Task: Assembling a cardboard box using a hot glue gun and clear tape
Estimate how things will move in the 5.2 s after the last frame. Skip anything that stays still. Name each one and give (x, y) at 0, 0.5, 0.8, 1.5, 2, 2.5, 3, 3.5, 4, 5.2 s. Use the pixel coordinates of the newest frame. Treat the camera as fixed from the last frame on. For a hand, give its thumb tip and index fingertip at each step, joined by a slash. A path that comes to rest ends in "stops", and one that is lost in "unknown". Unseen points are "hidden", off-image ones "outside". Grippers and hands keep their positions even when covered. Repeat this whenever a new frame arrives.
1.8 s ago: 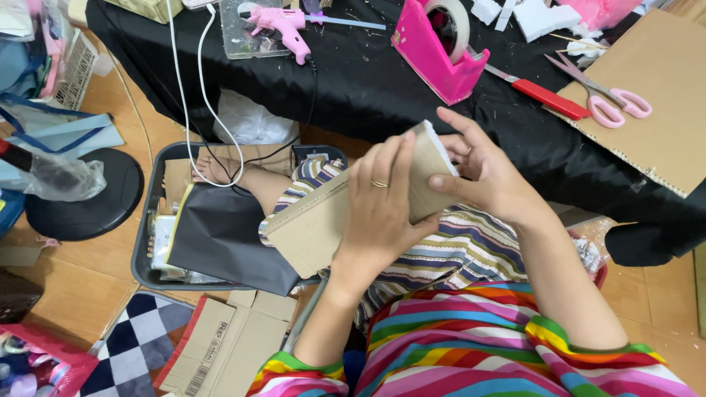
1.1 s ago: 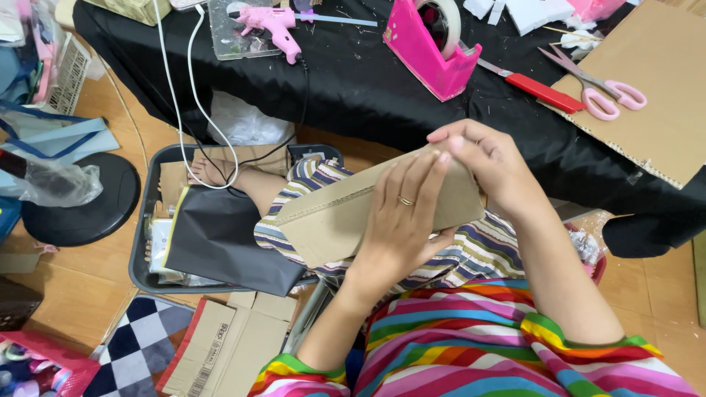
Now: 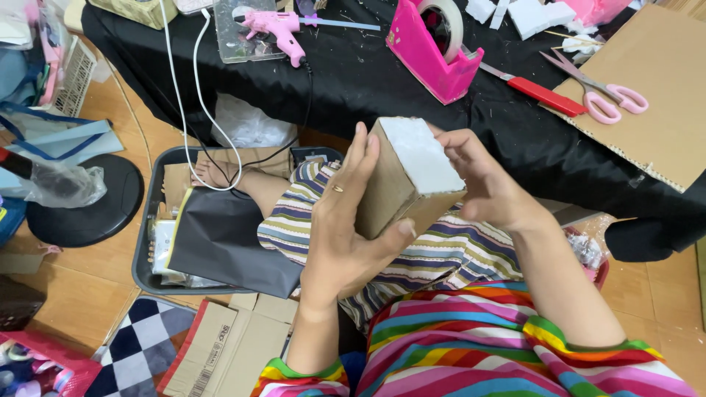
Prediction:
long brown cardboard box: (395, 187) (374, 176) (355, 161) (315, 215) (314, 214) (314, 214) (314, 215) (315, 214) (316, 215) (306, 215)
strip of clear tape: hidden hidden hidden hidden hidden (472, 48) (493, 76) (484, 85) (480, 90) hidden
left hand: (411, 220)/(373, 138) (360, 178)/(367, 136) (381, 172)/(327, 116) (378, 194)/(373, 148) (380, 192)/(380, 149) (380, 191)/(379, 151) (382, 193)/(381, 151) (383, 194)/(382, 153) (384, 199)/(382, 155) (372, 189)/(355, 134)
right hand: (468, 214)/(435, 149) (408, 171)/(430, 155) (422, 176)/(426, 175) (494, 62)/(487, 52) (449, 54)/(465, 56) (491, 63)/(492, 60) (506, 86)/(514, 92) (491, 102)/(501, 113) (485, 114)/(483, 113) (433, 126)/(446, 123)

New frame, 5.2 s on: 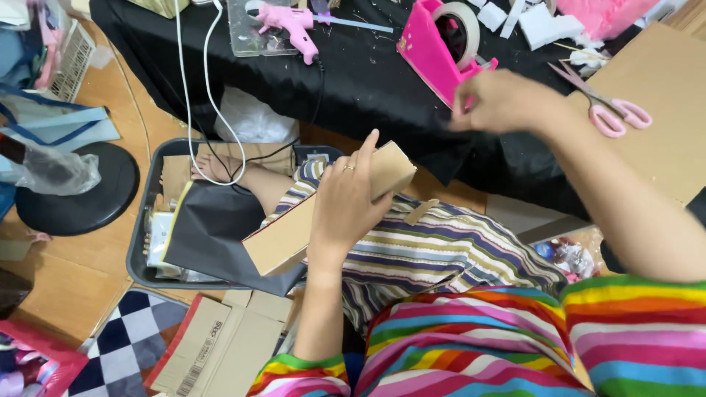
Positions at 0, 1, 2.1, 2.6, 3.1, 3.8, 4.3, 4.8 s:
long brown cardboard box: (320, 213) (325, 212) (318, 205) (333, 203) (362, 209) (384, 184) (336, 158) (357, 165)
strip of clear tape: hidden (406, 171) (386, 179) hidden hidden hidden hidden hidden
left hand: (387, 189)/(374, 133) (392, 197)/(399, 156) (376, 199)/(390, 170) (376, 194)/(379, 146) (419, 216)/(425, 157) (427, 202)/(424, 150) (259, 162)/(255, 137) (287, 161)/(299, 144)
right hand: (451, 129)/(463, 127) (424, 171)/(426, 176) (397, 188)/(411, 175) (430, 169)/(438, 153) (432, 204)/(428, 135) (504, 128)/(486, 138) (554, 122)/(567, 127) (567, 121)/(590, 169)

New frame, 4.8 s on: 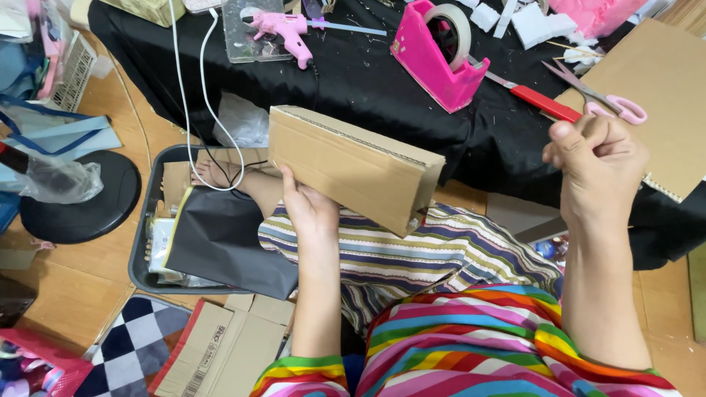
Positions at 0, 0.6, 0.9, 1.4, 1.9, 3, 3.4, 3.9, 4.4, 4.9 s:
long brown cardboard box: (353, 168) (348, 169) (352, 169) (361, 168) (389, 101) (527, 93) (552, 94) (425, 75) (359, 79) (383, 90)
left hand: (283, 165)/(296, 148) (282, 170)/(295, 152) (283, 165)/(303, 153) (282, 163)/(310, 145) (425, 183)/(398, 155) (407, 183)/(405, 145) (448, 196)/(442, 166) (376, 173)/(381, 157) (308, 157)/(319, 129) (315, 154)/(341, 130)
right hand: (556, 119)/(581, 166) (515, 143)/(519, 139) (455, 172)/(465, 162) (439, 166)/(426, 161) (489, 139)/(477, 124) (513, 153)/(511, 114) (569, 106)/(531, 105) (487, 135)/(450, 118) (482, 55)/(480, 61) (471, 55)/(475, 59)

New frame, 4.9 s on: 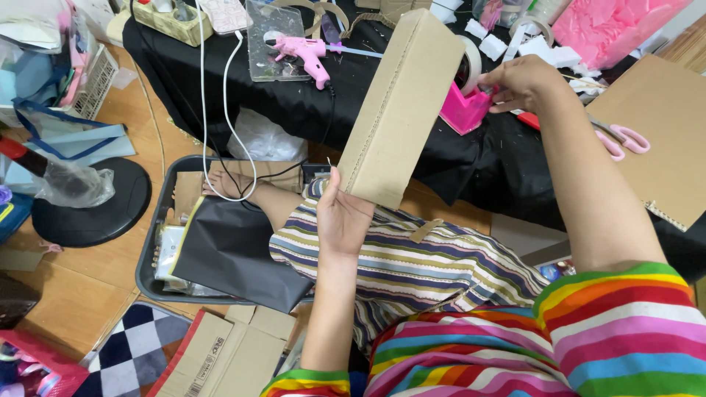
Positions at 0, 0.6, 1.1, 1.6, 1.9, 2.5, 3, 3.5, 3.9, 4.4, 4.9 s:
long brown cardboard box: (399, 110) (358, 100) (370, 103) (385, 112) (387, 112) (378, 111) (412, 113) (414, 121) (411, 112) stops
pink tape dispenser: (463, 93) (451, 82) (460, 80) (458, 82) (462, 82) (459, 103) stops
strip of clear tape: hidden (505, 95) (488, 106) (497, 107) (492, 114) (476, 126) (483, 114) (450, 158) (408, 215) (376, 213) (370, 216)
left hand: (332, 168)/(357, 147) (300, 168)/(319, 144) (307, 162)/(330, 144) (320, 162)/(346, 147) (321, 162)/(348, 148) (330, 168)/(352, 148) (334, 176)/(369, 156) (340, 177)/(364, 157) (342, 194)/(366, 164) (369, 203)/(384, 169) (350, 189)/(375, 175)
right hand: (482, 81)/(485, 85) (523, 108)/(537, 110) (491, 116)/(486, 120) (511, 124)/(506, 129) (504, 137)/(504, 140) (471, 145)/(471, 144) (475, 128)/(482, 128) (483, 156)/(488, 155) (420, 214)/(411, 218) (388, 212)/(393, 217) (383, 222)/(384, 223)

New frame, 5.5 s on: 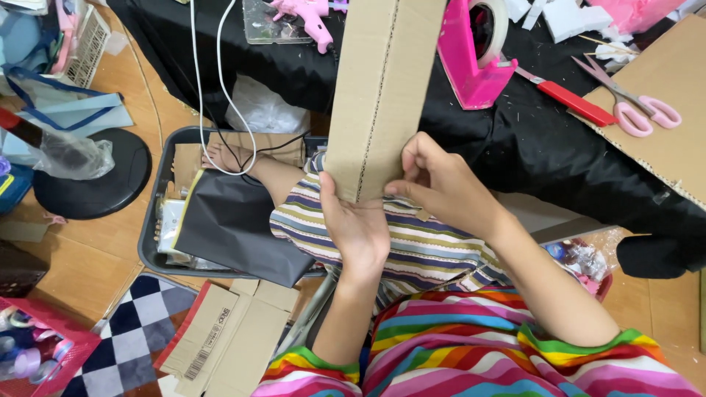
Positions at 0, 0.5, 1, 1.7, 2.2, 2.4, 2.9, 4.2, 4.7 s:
long brown cardboard box: (384, 88) (413, 80) (428, 71) (414, 69) (404, 73) (404, 63) (391, 59) (377, 57) (328, 53)
left hand: (318, 172)/(340, 148) (328, 161)/(352, 139) (341, 163)/(383, 134) (337, 174)/(379, 139) (438, 180)/(441, 157) (364, 168)/(388, 148) (344, 162)/(354, 143) (336, 157)/(342, 145) (307, 161)/(330, 168)
right hand: (388, 195)/(406, 172) (396, 191)/(407, 145) (416, 174)/(425, 139) (418, 165)/(420, 133) (439, 162)/(414, 147) (477, 124)/(443, 103) (500, 47)/(506, 68) (516, 75)/(519, 79) (539, 94)/(536, 95)

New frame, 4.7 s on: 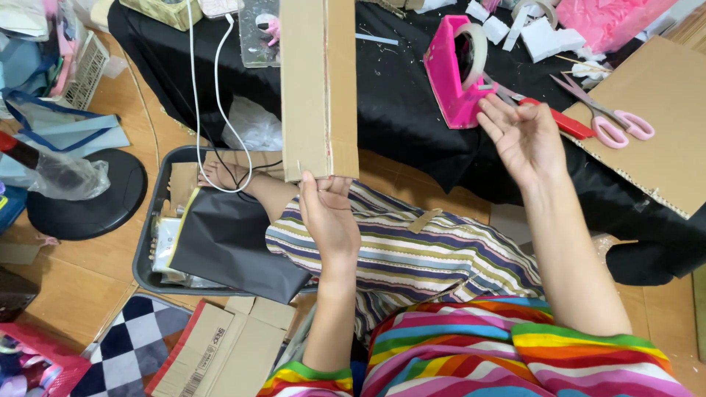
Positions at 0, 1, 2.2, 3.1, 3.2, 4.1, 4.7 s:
long brown cardboard box: (320, 77) (357, 84) (360, 90) (356, 90) (353, 89) (358, 86) (358, 96)
pink tape dispenser: (458, 74) (457, 77) (457, 77) (456, 83) (455, 82) (445, 87) (445, 87)
strip of clear tape: (505, 97) (485, 126) (494, 109) (501, 105) (503, 103) (405, 193) (375, 182)
left hand: (301, 178)/(324, 184) (307, 174)/(339, 152) (321, 174)/(335, 147) (313, 176)/(324, 150) (312, 177)/(321, 149) (334, 184)/(339, 150) (351, 177)/(338, 147)
right hand: (518, 111)/(516, 112) (484, 158)/(480, 156) (495, 121)/(486, 124) (495, 118)/(499, 120) (500, 115)/(498, 117) (428, 185)/(437, 204) (395, 179)/(398, 194)

